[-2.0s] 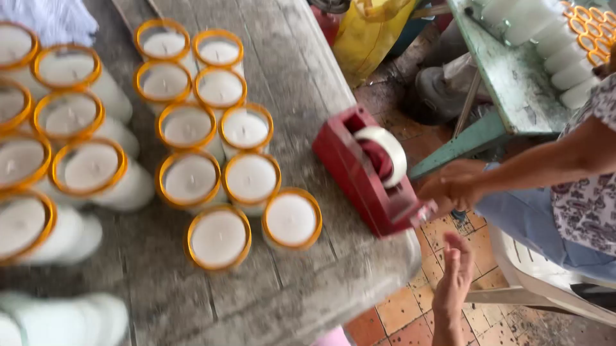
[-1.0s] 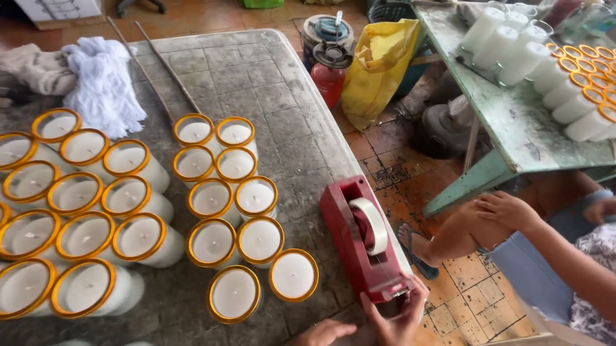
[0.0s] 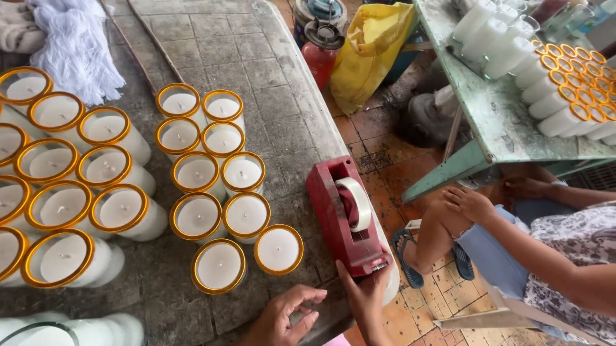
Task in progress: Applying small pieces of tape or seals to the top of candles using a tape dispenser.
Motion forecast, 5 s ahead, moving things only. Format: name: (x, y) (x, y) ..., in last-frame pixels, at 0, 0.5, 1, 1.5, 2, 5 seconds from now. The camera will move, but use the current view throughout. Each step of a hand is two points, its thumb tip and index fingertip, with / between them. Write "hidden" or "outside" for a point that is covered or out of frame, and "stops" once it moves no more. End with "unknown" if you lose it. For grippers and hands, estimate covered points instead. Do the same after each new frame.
red tape dispenser: (346, 217) (337, 188) (335, 179) stops
gold-rimmed glass candle: (279, 250) (279, 250) (279, 250) (279, 250) (284, 249) (262, 270)
gold-rimmed glass candle: (219, 266) (219, 266) (219, 266) (219, 266) (227, 264) (190, 271)
left hand: (315, 314)/(324, 295) (313, 309)/(324, 290) (304, 305)/(313, 288) (295, 314)/(308, 304) (246, 283)/(199, 257) (284, 289)/(253, 250)
right hand: (340, 263)/(376, 246) (338, 234)/(370, 217) (332, 222)/(364, 207) (337, 225)/(372, 207) (261, 275)/(275, 243) (380, 228)/(383, 233)

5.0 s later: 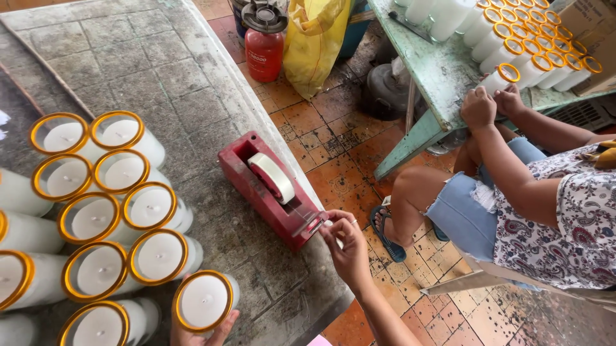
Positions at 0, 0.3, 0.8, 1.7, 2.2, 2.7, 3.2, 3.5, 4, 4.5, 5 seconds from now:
gold-rimmed glass candle: (206, 301) (205, 295) (163, 330) (170, 331) outside outside stops
left hand: (234, 316)/(192, 281) (230, 309)/(180, 286) outside outside outside outside outside outside outside/(166, 344) outside outside/(168, 343)
right hand: (321, 233)/(325, 238) (335, 247)/(333, 243) outside outside/(201, 267) outside/(200, 273) outside/(154, 330) outside/(168, 301) outside/(165, 299) outside/(167, 298) outside/(170, 295) outside/(175, 292)

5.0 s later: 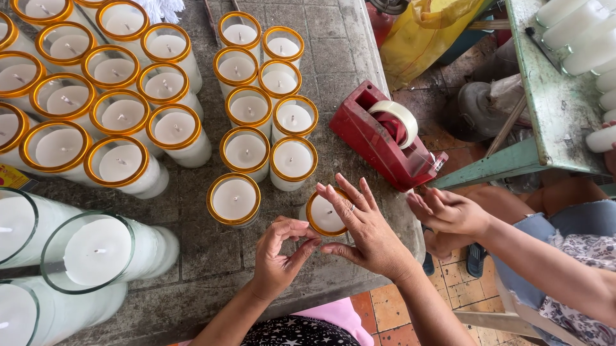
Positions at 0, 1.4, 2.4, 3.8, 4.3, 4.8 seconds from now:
red tape dispenser: (384, 136) (384, 136) (384, 136) (382, 163) (387, 177) (389, 178)
gold-rimmed glass candle: (327, 213) (330, 216) (319, 225) (310, 208) (315, 208) (315, 208)
left hand: (315, 241)/(306, 227) (328, 246)/(318, 194) (323, 272)/(284, 223) (315, 234)/(287, 198) (363, 291)/(357, 272) (414, 226)/(401, 194)
right hand: (322, 251)/(326, 189) (342, 246)/(337, 187) (302, 251)/(336, 211) (362, 214)/(399, 207) (355, 226)/(395, 229) (390, 242)/(441, 217)

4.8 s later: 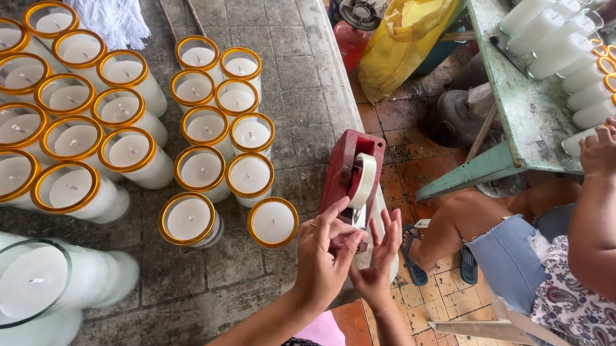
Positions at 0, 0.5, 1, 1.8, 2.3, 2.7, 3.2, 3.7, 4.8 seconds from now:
gold-rimmed glass candle: (273, 222) (273, 222) (273, 222) (273, 222) (262, 222) (240, 232) (240, 232) (240, 232) (259, 249)
left hand: (361, 234)/(347, 202) (356, 260)/(327, 216) (332, 268)/(328, 231) (230, 302)/(227, 297) (211, 289)/(209, 289) (233, 272)/(229, 272) (231, 259)/(228, 259) (242, 261)/(226, 236) (260, 287)/(245, 216)
right hand: (348, 251)/(391, 224) (350, 253)/(353, 233) (347, 255)/(348, 234) (264, 297)/(279, 283) (242, 248)/(269, 191) (234, 276)/(232, 209) (231, 281)/(237, 206) (249, 265)/(242, 203) (268, 289)/(275, 214)

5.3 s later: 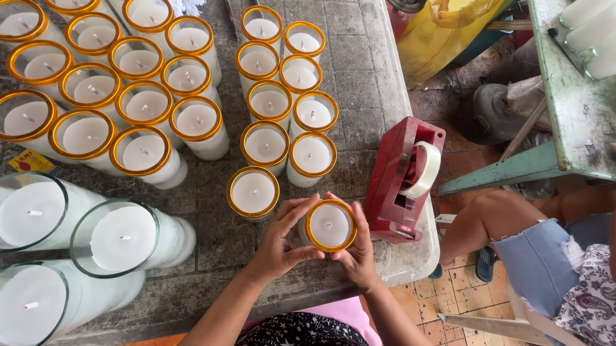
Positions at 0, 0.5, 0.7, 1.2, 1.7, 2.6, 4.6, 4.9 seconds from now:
gold-rimmed glass candle: (329, 226) (327, 225) (328, 225) (333, 228) (333, 228) (356, 165) (363, 128) (363, 128)
gold-rimmed glass candle: (253, 193) (253, 193) (253, 193) (253, 193) (253, 193) (270, 210) (322, 210) (322, 210)
left hand: (322, 257)/(316, 195) (308, 246)/(310, 198) (335, 263)/(292, 203) (350, 253)/(304, 193) (347, 256)/(309, 194) (290, 228)/(247, 191) (430, 255)/(421, 216) (425, 236)/(413, 197)
right hand: (335, 257)/(356, 200) (320, 257)/(359, 194) (305, 246)/(322, 213) (277, 263)/(297, 233) (302, 253)/(325, 225) (335, 182)/(375, 175) unknown

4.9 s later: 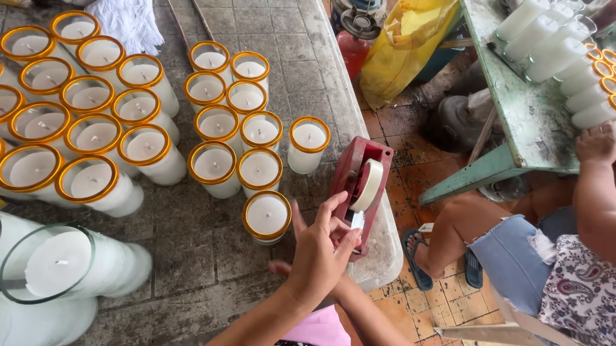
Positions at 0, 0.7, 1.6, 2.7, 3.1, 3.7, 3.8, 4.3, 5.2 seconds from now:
gold-rimmed glass candle: (267, 217) (267, 217) (267, 217) (250, 212) (234, 213) (234, 213) (234, 213) (234, 213) (235, 222)
left hand: (360, 229)/(346, 194) (358, 260)/(341, 217) (289, 290)/(288, 241) (225, 257)/(223, 254) (233, 246)/(231, 246) (230, 241)/(230, 246) (228, 239)/(228, 244) (223, 233)/(214, 232) (250, 252)/(249, 199)
right hand: outside/(285, 327) (358, 258)/(384, 231) (289, 314)/(300, 241) (238, 234)/(245, 190) (232, 261)/(239, 191) (238, 260)/(237, 203) (243, 253)/(238, 204) (251, 245)/(237, 205) (247, 252)/(227, 213)

